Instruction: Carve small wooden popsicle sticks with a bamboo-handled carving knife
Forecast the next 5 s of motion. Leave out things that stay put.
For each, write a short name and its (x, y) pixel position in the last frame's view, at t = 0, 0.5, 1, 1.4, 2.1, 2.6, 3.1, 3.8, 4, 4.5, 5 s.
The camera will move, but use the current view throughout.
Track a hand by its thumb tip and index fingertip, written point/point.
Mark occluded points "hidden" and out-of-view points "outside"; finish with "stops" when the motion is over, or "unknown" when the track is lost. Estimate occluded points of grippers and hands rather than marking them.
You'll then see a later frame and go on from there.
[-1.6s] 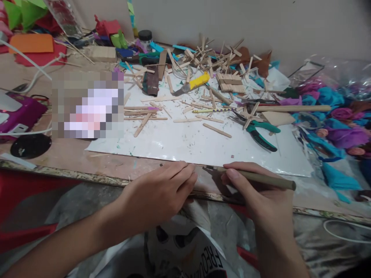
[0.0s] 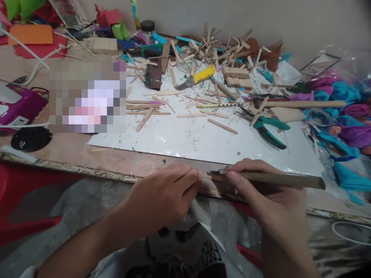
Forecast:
bamboo-handled carving knife: (268, 178) (258, 185) (256, 191) (255, 191) (260, 189) (257, 189) (257, 188) (251, 171) (252, 173) (254, 174) (247, 170)
right hand: (226, 173)/(228, 171) (219, 178)/(217, 175) (215, 180)/(212, 178) (214, 180)/(211, 180) (219, 180)/(216, 174) (216, 181)/(212, 176) (218, 180)/(214, 175) (215, 170)/(214, 172) (217, 171)/(216, 171) (215, 173)/(214, 170) (208, 169)/(209, 174)

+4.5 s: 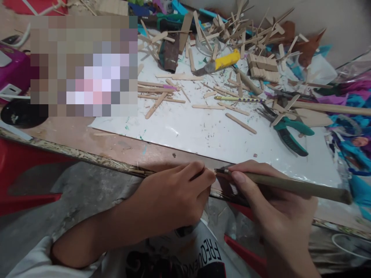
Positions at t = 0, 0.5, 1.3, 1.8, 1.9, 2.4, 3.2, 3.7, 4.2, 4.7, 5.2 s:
bamboo-handled carving knife: (284, 184) (277, 179) (288, 193) (286, 189) (286, 188) (286, 188) (293, 187) (287, 189) (278, 185) (287, 183) (280, 186)
right hand: (231, 175)/(232, 173) (225, 170)/(226, 176) (229, 176)/(230, 176) (228, 175)/(229, 175) (226, 174)/(228, 174) (228, 175)/(228, 176) (231, 172)/(232, 174) (228, 174)/(228, 176) (227, 173)/(227, 177) (230, 173)/(231, 173) (222, 173)/(223, 176)

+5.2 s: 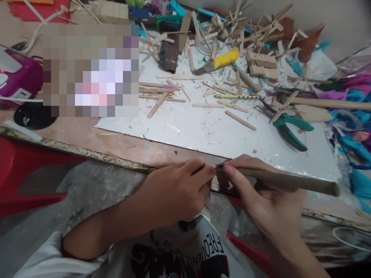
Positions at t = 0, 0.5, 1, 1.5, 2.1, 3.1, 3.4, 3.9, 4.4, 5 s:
bamboo-handled carving knife: (278, 178) (291, 178) (312, 195) (290, 158) (278, 159) (277, 165) (273, 167) (281, 165) (278, 168) (281, 169)
small wooden popsicle stick: (216, 168) (217, 169) (224, 170) (224, 171) (219, 171) stops
right hand: (223, 168)/(224, 171) (234, 166)/(238, 164) (253, 175)/(256, 168) (240, 159)/(243, 165) (233, 160)/(236, 166) (227, 162)/(232, 171) (228, 164)/(232, 170) (234, 164)/(238, 166) (228, 167)/(235, 168) (235, 163)/(235, 167)

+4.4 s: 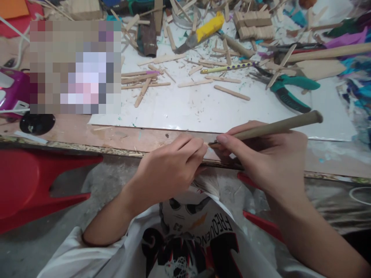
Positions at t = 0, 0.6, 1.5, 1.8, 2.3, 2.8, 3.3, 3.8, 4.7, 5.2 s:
bamboo-handled carving knife: (265, 129) (268, 129) (261, 125) (264, 126) (265, 129) (255, 123) (266, 121) (266, 125) (293, 125) (286, 128)
small wooden popsicle stick: (210, 146) (211, 146) (210, 146) (209, 145) (209, 147) (208, 145) (211, 146) (211, 146) (215, 147) (216, 152)
left hand: (202, 165)/(205, 147) (202, 166)/(205, 148) (201, 165)/(205, 148) (202, 165)/(206, 147) (203, 167)/(204, 149) (202, 166)/(205, 147) (201, 166)/(204, 150) (203, 166)/(203, 152) (202, 147)/(204, 151) (198, 148)/(206, 151)
right hand: (217, 139)/(224, 139) (221, 134)/(225, 138) (217, 132)/(226, 141) (218, 133)/(225, 138) (215, 138)/(222, 140) (210, 138)/(220, 143) (221, 128)/(226, 138) (217, 135)/(224, 140) (236, 126)/(238, 133) (231, 139)/(230, 144)

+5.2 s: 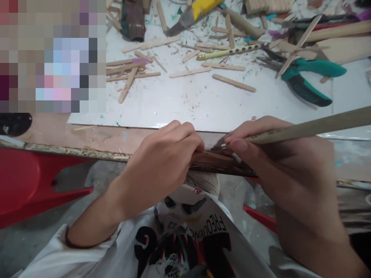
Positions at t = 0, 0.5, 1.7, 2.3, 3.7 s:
bamboo-handled carving knife: (301, 130) (284, 140) (283, 139) (283, 147) (251, 153)
left hand: (191, 150)/(200, 153) (189, 151)/(201, 155) (188, 154)/(199, 158) (188, 149)/(197, 156) (192, 152)/(194, 165)
right hand: (229, 142)/(228, 147) (225, 148)/(226, 149) (217, 156)/(219, 158) (220, 149)/(221, 146) (207, 154)/(207, 155)

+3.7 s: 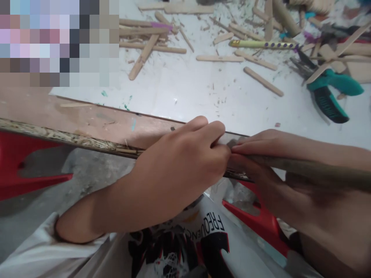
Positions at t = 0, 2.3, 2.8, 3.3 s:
bamboo-handled carving knife: (307, 169) (238, 153) (236, 153) (230, 154)
left hand: (217, 154)/(213, 168) (203, 150)/(206, 173) (202, 154)/(205, 174) (209, 156)/(207, 172)

